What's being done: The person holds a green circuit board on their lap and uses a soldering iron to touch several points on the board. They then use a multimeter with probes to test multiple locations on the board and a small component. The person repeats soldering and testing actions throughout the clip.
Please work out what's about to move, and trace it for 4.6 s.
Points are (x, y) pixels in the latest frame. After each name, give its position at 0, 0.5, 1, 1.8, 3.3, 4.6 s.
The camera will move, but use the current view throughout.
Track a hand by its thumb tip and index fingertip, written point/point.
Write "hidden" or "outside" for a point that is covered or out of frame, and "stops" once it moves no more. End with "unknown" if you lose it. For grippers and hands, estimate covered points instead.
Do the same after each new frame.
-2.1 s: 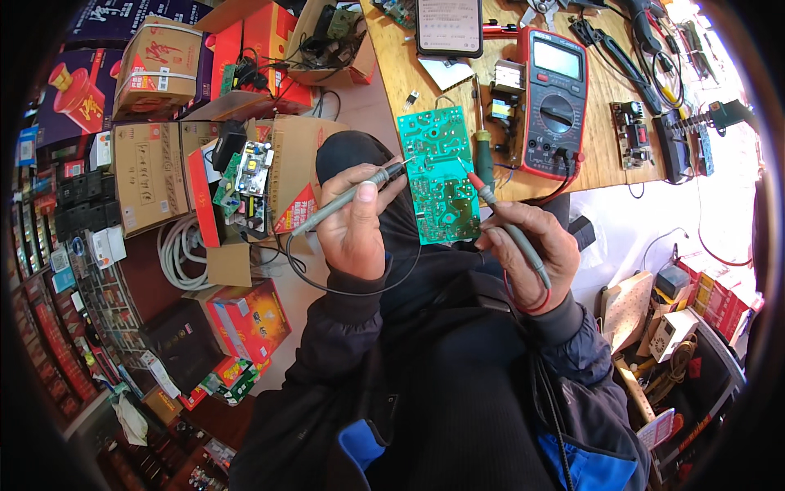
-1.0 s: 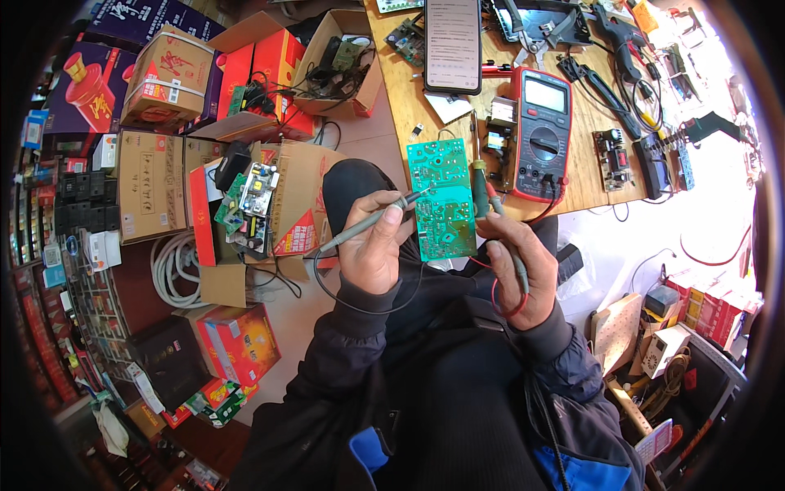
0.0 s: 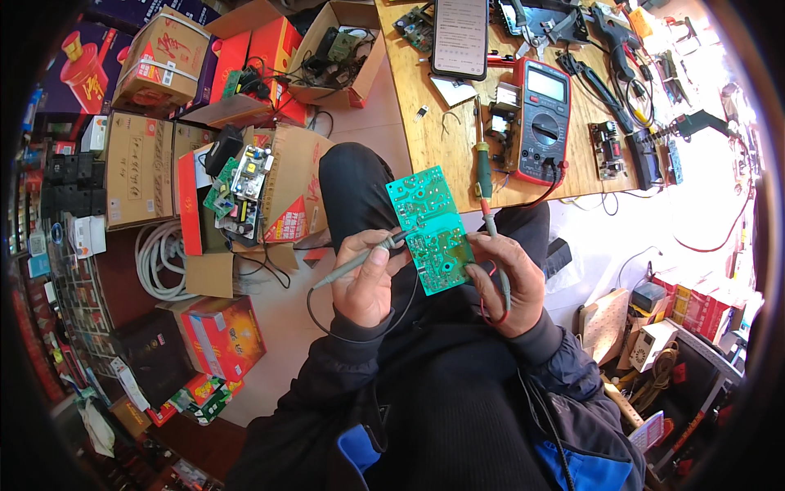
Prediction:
green circuit board: (432, 231) (453, 224) (459, 200) (445, 186) stops
grey multimeter probe with black lead: (364, 258) (385, 255) (395, 227) (392, 101) (383, 106) (376, 114)
grey multimeter probe with red tip and red lead: (498, 255) (525, 249) (526, 231) (510, 142) (463, 107) (458, 112)
left hand: (379, 251)/(380, 235) (409, 250)/(415, 231) (420, 223)/(426, 208) (417, 91)/(416, 85) (407, 96)/(404, 87) (398, 103)/(396, 94)
right hand: (471, 270)/(481, 239) (497, 261)/(506, 231) (499, 245)/(512, 215) (487, 139)/(488, 114) (443, 103)/(453, 94) (436, 113)/(445, 100)

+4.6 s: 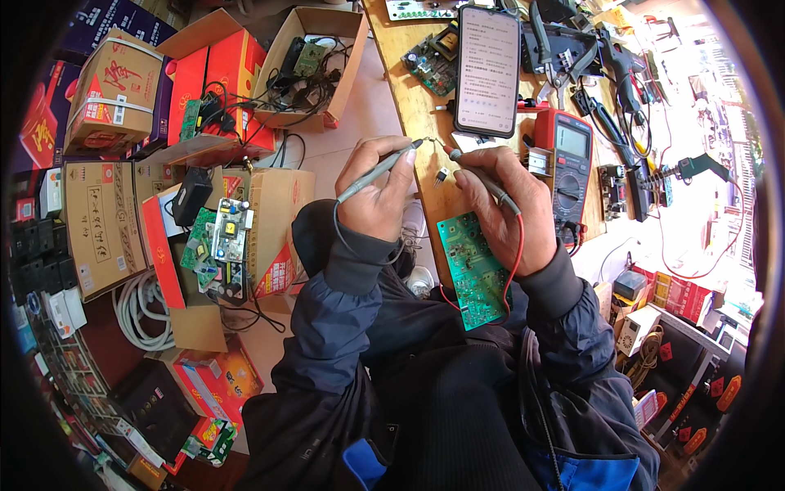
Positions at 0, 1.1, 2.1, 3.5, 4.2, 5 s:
grey multimeter probe with black lead: (380, 171) (374, 172) (382, 186) stops
left hand: (407, 158)/(402, 145) (402, 156)/(398, 144) (409, 171)/(406, 159) stops
right hand: (460, 181)/(469, 163) (459, 181)/(468, 169) (470, 189)/(476, 174) stops

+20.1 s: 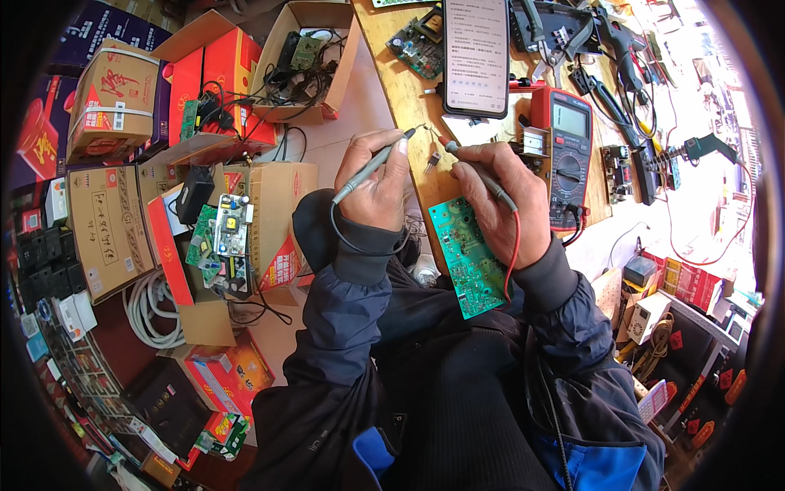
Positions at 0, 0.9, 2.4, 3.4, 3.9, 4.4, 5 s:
grey multimeter probe with black lead: (374, 166) (372, 167) (352, 235) (400, 287) stops
grey multimeter probe with red tip and red lead: (481, 174) (479, 174) (552, 221) (538, 258) (532, 257) (528, 254) (525, 254)
left hand: (401, 145)/(395, 136) (400, 147)/(394, 136) (385, 216)/(383, 201) (427, 269)/(424, 252) stops
right hand: (460, 174)/(464, 157) (459, 174)/(463, 156) (532, 223)/(542, 199) (521, 258)/(516, 242) (514, 258)/(505, 242) (508, 256)/(500, 240) (507, 257)/(498, 239)

